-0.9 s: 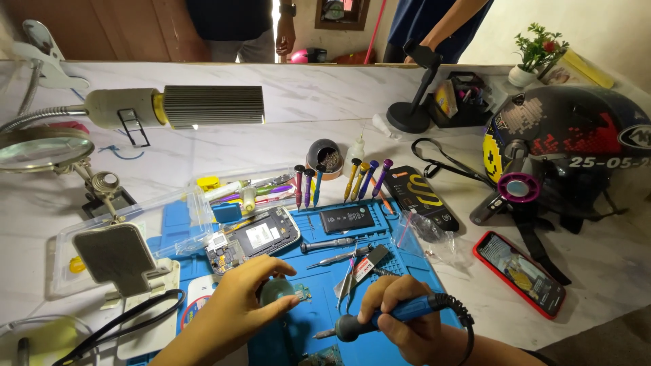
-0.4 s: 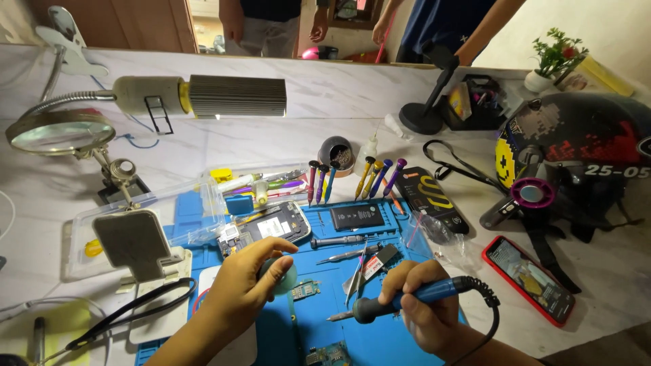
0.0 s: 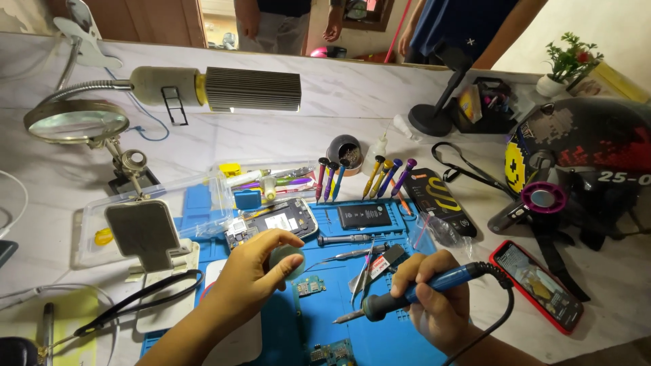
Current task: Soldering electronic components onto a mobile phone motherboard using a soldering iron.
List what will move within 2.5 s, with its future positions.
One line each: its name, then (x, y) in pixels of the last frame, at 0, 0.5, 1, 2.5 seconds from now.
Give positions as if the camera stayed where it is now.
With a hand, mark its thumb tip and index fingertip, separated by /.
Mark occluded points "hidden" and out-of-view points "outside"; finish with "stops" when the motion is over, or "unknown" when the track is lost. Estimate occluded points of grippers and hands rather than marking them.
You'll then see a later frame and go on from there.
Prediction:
blue-handled soldering iron: (409, 297) (412, 305) (411, 289) (377, 302)
small round green flux container: (286, 261) (286, 257) (263, 307) (278, 265)
left hand: (299, 256)/(302, 250) (298, 261)/(300, 242) (288, 314)/(269, 292) (287, 273)/(287, 256)
right hand: (422, 285)/(423, 284) (420, 299)/(422, 297) (405, 333)/(415, 337) (383, 339)/(381, 337)

